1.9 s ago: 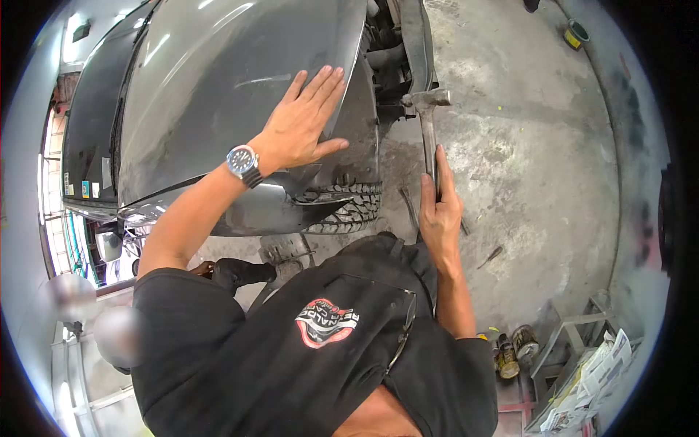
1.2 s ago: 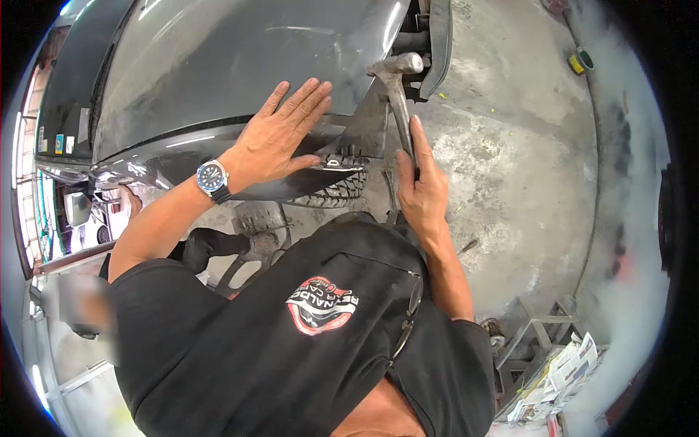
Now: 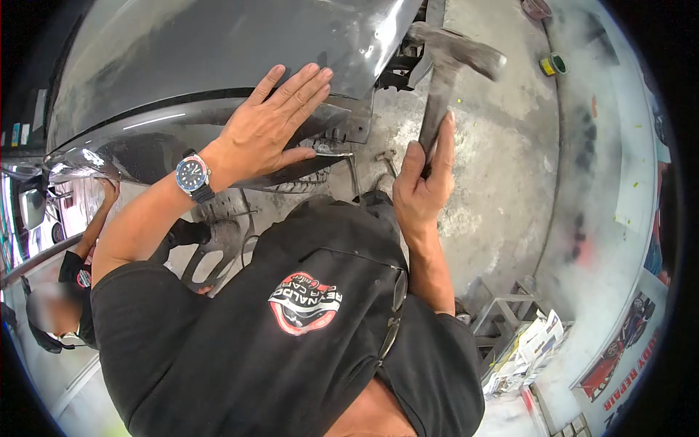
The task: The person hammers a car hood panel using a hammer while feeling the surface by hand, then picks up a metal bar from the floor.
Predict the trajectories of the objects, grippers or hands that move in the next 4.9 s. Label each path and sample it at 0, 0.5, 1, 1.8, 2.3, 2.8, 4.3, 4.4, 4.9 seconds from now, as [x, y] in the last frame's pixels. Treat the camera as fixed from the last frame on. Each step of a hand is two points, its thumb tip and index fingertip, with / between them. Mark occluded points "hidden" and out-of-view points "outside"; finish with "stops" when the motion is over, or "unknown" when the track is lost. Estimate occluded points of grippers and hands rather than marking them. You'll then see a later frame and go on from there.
metal body hammer: [439, 96] [399, 84] [416, 112] [447, 154] [457, 146] [464, 145] hidden hidden hidden
right hand: [403, 137]/[438, 104] [396, 134]/[418, 98] [394, 148]/[428, 122] [433, 185]/[452, 166] [447, 176]/[465, 159] [456, 173]/[467, 156] [428, 296]/[437, 296] [428, 296]/[438, 297] [439, 293]/[446, 297]

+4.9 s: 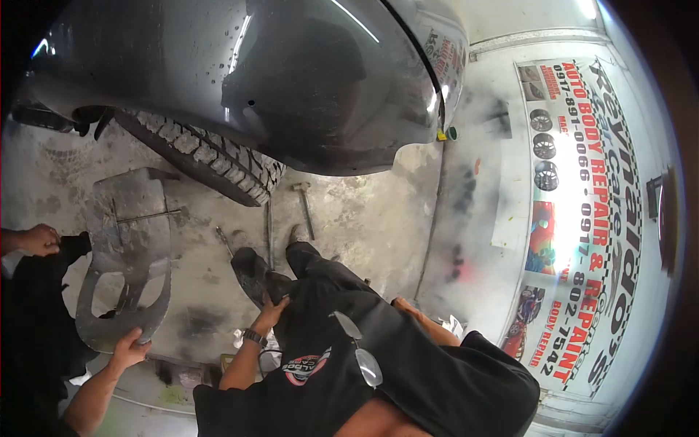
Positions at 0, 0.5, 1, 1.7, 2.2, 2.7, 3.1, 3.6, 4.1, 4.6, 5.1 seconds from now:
metal body hammer: hidden [381, 273] [416, 234] [439, 159] hidden hidden hidden [411, 90] [419, 100] [416, 103] [432, 79]
left hand: [287, 296]/[267, 287] [393, 221]/[389, 182] [460, 64]/[460, 28] [466, 92]/[468, 67] [466, 66]/[470, 54] [465, 68]/[468, 68] [469, 49]/[473, 57] [462, 56]/[465, 77] [466, 50]/[465, 72] [472, 47]/[475, 55] [481, 50]/[482, 68]
right hand: [386, 305]/[390, 308] [382, 294]/[387, 299] [424, 244]/[426, 251] [442, 162]/[444, 167] [457, 99]/[456, 97] [454, 121]/[454, 121] [432, 97]/[433, 100] [423, 98]/[425, 101] [420, 103]/[424, 107] [418, 107]/[424, 111] [423, 99]/[427, 104]

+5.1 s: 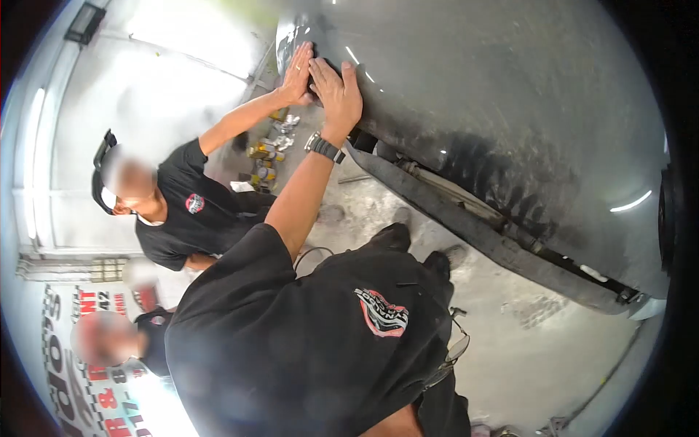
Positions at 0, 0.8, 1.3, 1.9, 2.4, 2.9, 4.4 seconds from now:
metal body hammer: [471, 320] [538, 351] [526, 86] [344, 37] [313, 49] [317, 50] [308, 58]
left hand: [348, 64]/[316, 60] [326, 42]/[302, 49] [389, 98]/[353, 71] [340, 54]/[309, 59] [362, 76]/[324, 79] [361, 77]/[324, 79] unknown
right hand: [448, 317]/[440, 325] [526, 344]/[521, 344] [509, 134]/[517, 145] [366, 45]/[377, 37] [326, 45]/[333, 36] [328, 45]/[332, 34] [320, 52]/[323, 41]

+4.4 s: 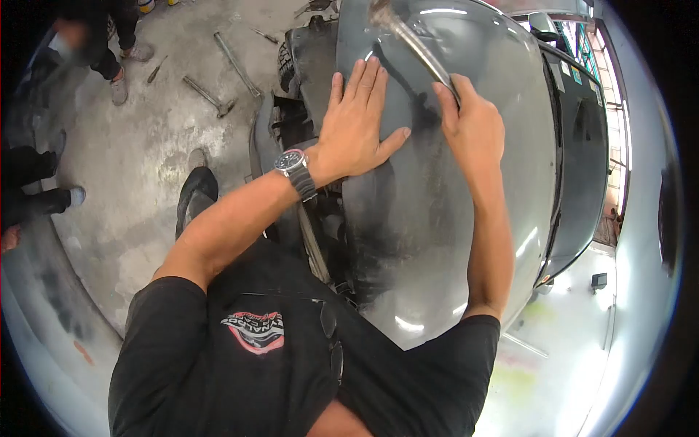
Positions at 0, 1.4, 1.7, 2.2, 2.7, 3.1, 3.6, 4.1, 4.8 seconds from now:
metal body hammer: [422, 54] [441, 54] [461, 60] [557, 131] [533, 112] [513, 97] [485, 81] [464, 35] [436, 37]
right hand: [440, 81]/[454, 81] [445, 92]/[460, 97] [466, 97]/[473, 110] [555, 154]/[540, 161] [605, 217]/[602, 199] [599, 197]/[597, 182] [497, 127]/[502, 110] [480, 81]/[488, 58] [453, 86]/[465, 60]

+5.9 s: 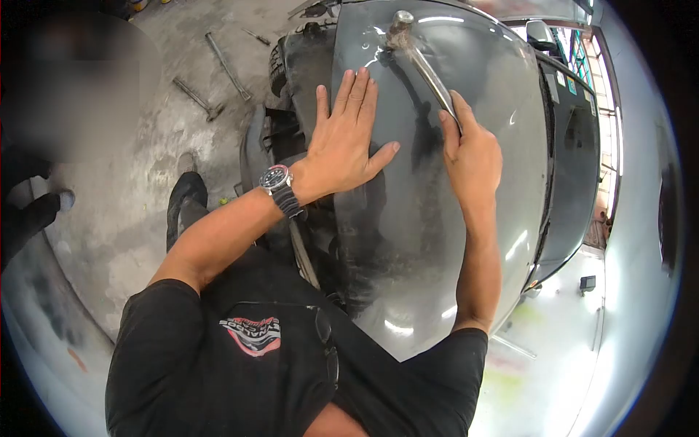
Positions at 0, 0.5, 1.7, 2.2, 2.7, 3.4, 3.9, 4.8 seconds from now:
metal body hammer: [429, 76] [427, 67] [457, 60] [470, 87] [484, 86] [439, 65] [534, 121] [604, 246]
left hand: [393, 146]/[372, 84] [399, 109]/[365, 53] [402, 109]/[366, 50] [427, 116]/[413, 55] [407, 150]/[396, 85] unknown
right hand: [445, 114]/[454, 97] [448, 110]/[455, 95] [469, 112]/[475, 101] [483, 134]/[486, 128] [484, 131]/[492, 119] [448, 106]/[459, 98] [530, 164]/[531, 159] [599, 250]/[598, 241]

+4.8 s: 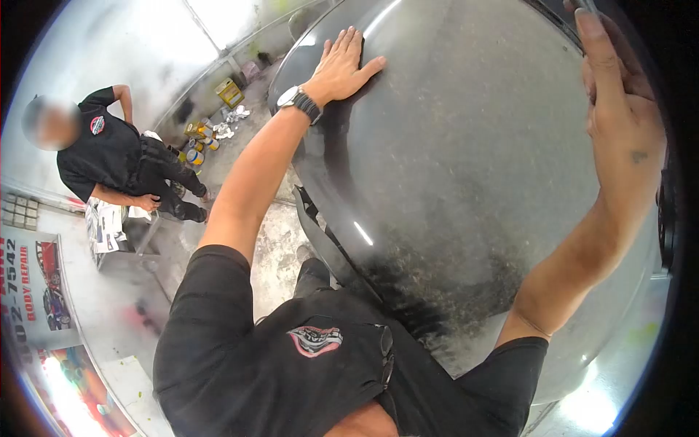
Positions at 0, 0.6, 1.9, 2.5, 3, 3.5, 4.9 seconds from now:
metal body hammer: hidden outside [366, 81] [341, 106] [290, 115] [294, 104] [272, 102]
left hand: [383, 64]/[354, 32] [374, 157]/[332, 116] [398, 184]/[355, 132] [356, 191]/[310, 158] [359, 210]/[315, 173] [356, 210]/[313, 173] [330, 163]/[290, 142]
right hand: [578, 16]/[585, 16] [513, 19]/[528, 13] [397, 115]/[417, 106] [375, 131]/[392, 118] [314, 142]/[328, 127] [315, 122]/[331, 110] [293, 120]/[308, 106]

